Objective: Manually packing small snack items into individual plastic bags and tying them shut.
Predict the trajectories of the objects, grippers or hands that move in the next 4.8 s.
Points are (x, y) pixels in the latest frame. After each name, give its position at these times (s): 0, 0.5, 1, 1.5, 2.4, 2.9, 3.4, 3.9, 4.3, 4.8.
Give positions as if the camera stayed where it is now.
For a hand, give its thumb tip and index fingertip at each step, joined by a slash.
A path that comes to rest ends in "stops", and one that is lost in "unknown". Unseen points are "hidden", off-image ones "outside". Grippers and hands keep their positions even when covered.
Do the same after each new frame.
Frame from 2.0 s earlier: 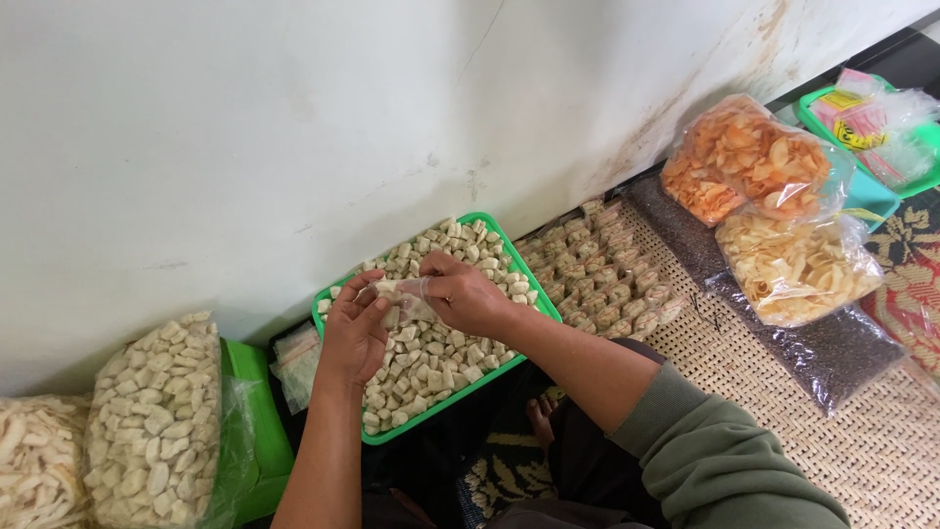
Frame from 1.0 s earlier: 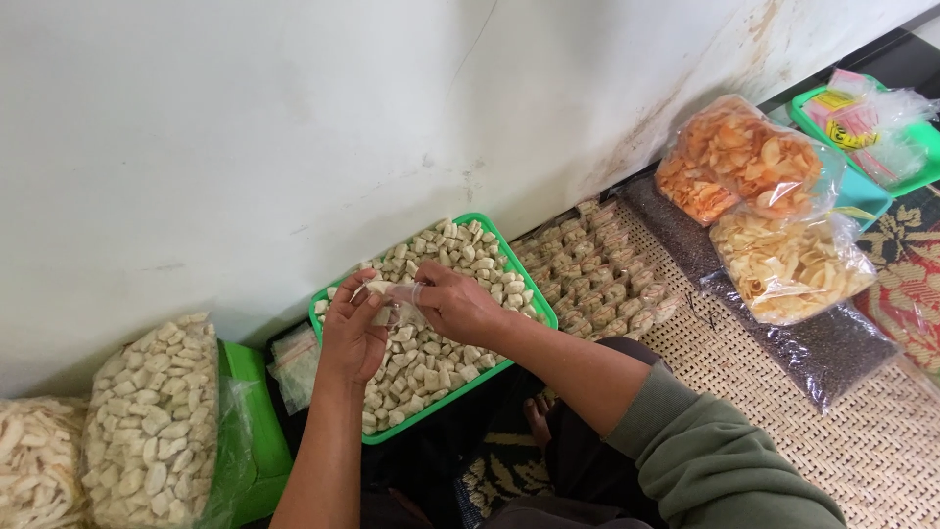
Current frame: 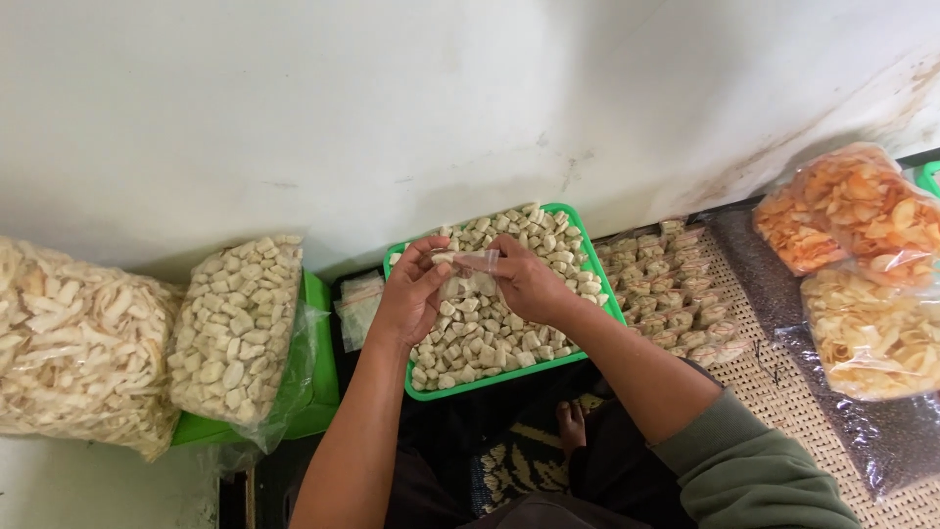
small clear zip bag of snacks: (464, 267) (433, 254) (427, 252) (422, 253) stops
left hand: (451, 264)/(445, 239) (415, 252)/(403, 236) (405, 254)/(396, 238) (395, 248)/(390, 236) stops
right hand: (494, 262)/(458, 250) (520, 257)/(511, 252) (503, 305)/(498, 288) (534, 289)/(524, 281) (540, 245)/(535, 236) (540, 249)/(530, 243) (548, 240)/(537, 232) (551, 242)/(542, 231) (547, 244)/(547, 240) (562, 235)/(557, 229)

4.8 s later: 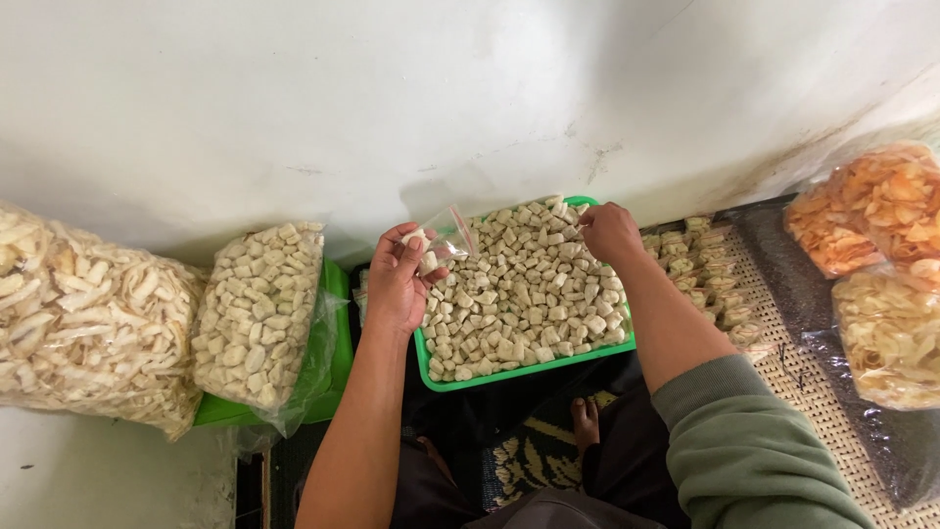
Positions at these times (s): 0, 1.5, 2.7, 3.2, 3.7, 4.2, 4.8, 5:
small clear zip bag of snacks: (444, 242) (448, 245) (457, 245) (458, 248) (474, 255) stops
pale pillow-shaped snack piece: hidden hidden (542, 228) (524, 235) (498, 252) hidden hidden hidden
left hand: (415, 238)/(409, 226) (415, 237)/(416, 227) (417, 236)/(423, 227) (419, 238)/(425, 229) (440, 248)/(444, 238) (468, 263)/(456, 235) stops
right hand: (586, 231)/(580, 225) (565, 243)/(565, 243) (551, 227)/(542, 217) (527, 241)/(522, 222) (505, 259)/(508, 242) (490, 265)/(493, 255) (511, 263)/(501, 270) (513, 260)/(499, 267)

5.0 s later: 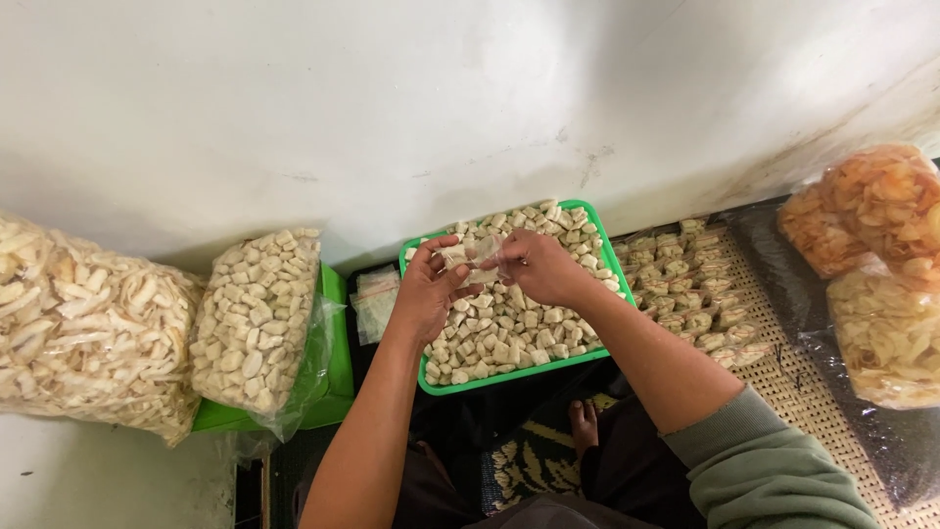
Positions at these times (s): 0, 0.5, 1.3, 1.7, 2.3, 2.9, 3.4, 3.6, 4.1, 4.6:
small clear zip bag of snacks: (473, 259) (462, 249) (454, 247) (458, 248) (475, 259) (476, 267) (478, 262) (476, 262) (475, 267) (463, 257)
pale pillow-shaped snack piece: hidden hidden hidden (519, 225) (494, 256) (480, 270) hidden hidden hidden hidden
left hand: (467, 266)/(455, 241) (449, 256)/(435, 232) (439, 254)/(426, 231) (441, 254)/(428, 232) (462, 264)/(455, 239) (467, 265)/(464, 240) (462, 257)/(465, 238) (459, 255)/(466, 236) (463, 261)/(466, 244) (438, 256)/(442, 241)
right hand: (508, 262)/(495, 269) (554, 224)/(541, 211) (550, 245)/(549, 240) (530, 242)/(530, 221) (508, 267)/(504, 246) (491, 269)/(483, 263) (490, 268)/(486, 257) (492, 263)/(486, 258) (498, 266)/(485, 270) (561, 217)/(557, 204)

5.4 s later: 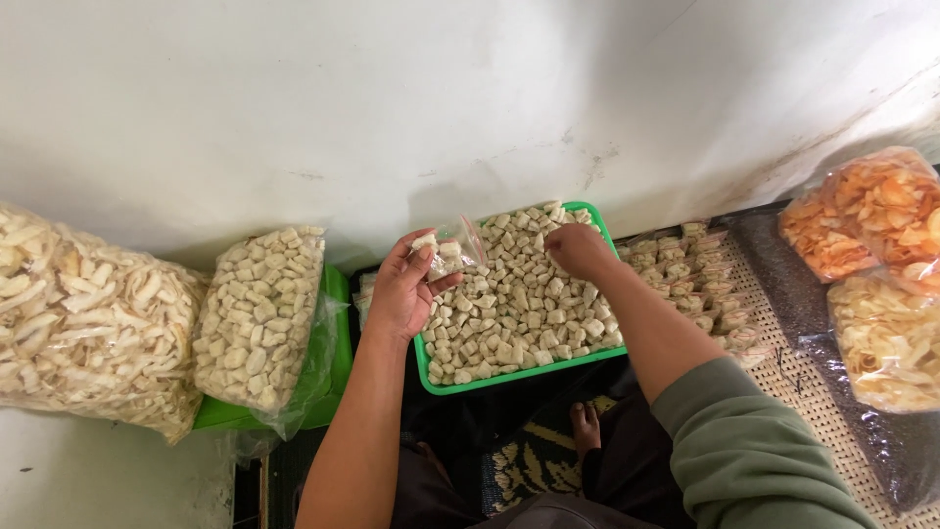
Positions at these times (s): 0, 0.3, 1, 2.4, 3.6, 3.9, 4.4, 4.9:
small clear zip bag of snacks: (451, 251) (446, 251) (450, 252) (475, 267) (447, 252) (454, 252) (472, 261) (477, 266)
pale pillow-shaped snack piece: hidden hidden hidden hidden hidden (510, 233) (503, 247) (495, 263)
left hand: (425, 248)/(428, 231) (418, 247)/(420, 230) (423, 250)/(424, 235) (459, 268)/(459, 250) (420, 250)/(421, 235) (426, 249)/(430, 236) (446, 255)/(454, 242) (456, 255)/(464, 243)
right hand: (553, 251)/(546, 249) (532, 267)/(529, 263) (524, 235)/(520, 222) (498, 253)/(488, 249) (518, 263)/(514, 253) (513, 237)/(514, 224) (508, 256)/(511, 239) (504, 270)/(505, 253)

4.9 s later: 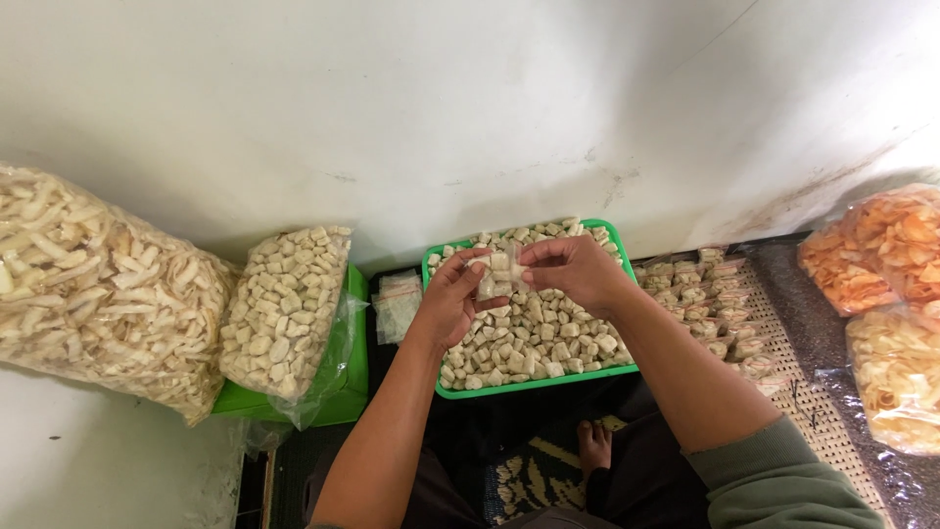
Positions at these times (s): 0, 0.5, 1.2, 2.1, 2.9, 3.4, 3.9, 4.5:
small clear zip bag of snacks: (498, 273) (499, 277) (496, 277) (496, 282) (468, 261) stops
left hand: (479, 262)/(487, 250) (484, 264)/(491, 254) (480, 259)/(489, 251) (491, 276)/(487, 246) (468, 266)/(446, 228) (449, 251)/(446, 228) (440, 249)/(444, 230) (440, 246)/(447, 228)
right hand: (526, 280)/(527, 263) (514, 271)/(514, 265) (513, 283)/(514, 271) (518, 279)/(507, 284) (547, 270)/(542, 267) (537, 279)/(539, 275) (539, 285)/(542, 279) (534, 256)/(535, 243)

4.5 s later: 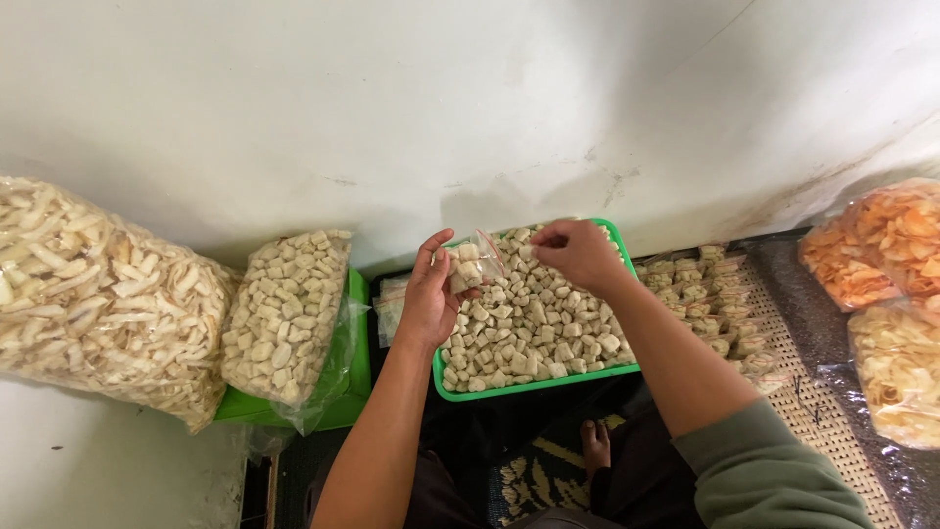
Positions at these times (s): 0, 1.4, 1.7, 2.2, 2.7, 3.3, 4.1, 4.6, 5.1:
small clear zip bag of snacks: (472, 263) (503, 279) (502, 282) (503, 283) (498, 282) (500, 282) (505, 284) (508, 285) (488, 273)
pale pillow-shaped snack piece: (527, 251) (507, 267) hidden hidden hidden hidden hidden hidden hidden
left hand: (440, 249)/(447, 231) (490, 273)/(495, 252) (496, 284)/(496, 254) (499, 288)/(497, 256) (497, 291)/(493, 259) (502, 294)/(495, 259) (524, 312)/(509, 258) (522, 302)/(502, 263) (511, 291)/(492, 255)
right hand: (534, 257)/(535, 245) (521, 275)/(519, 261) (513, 279)/(513, 269) (516, 273)/(515, 266) (513, 283)/(516, 268) (509, 280)/(513, 270) (517, 272)/(517, 266) (537, 284)/(509, 277) (598, 243)/(591, 235)

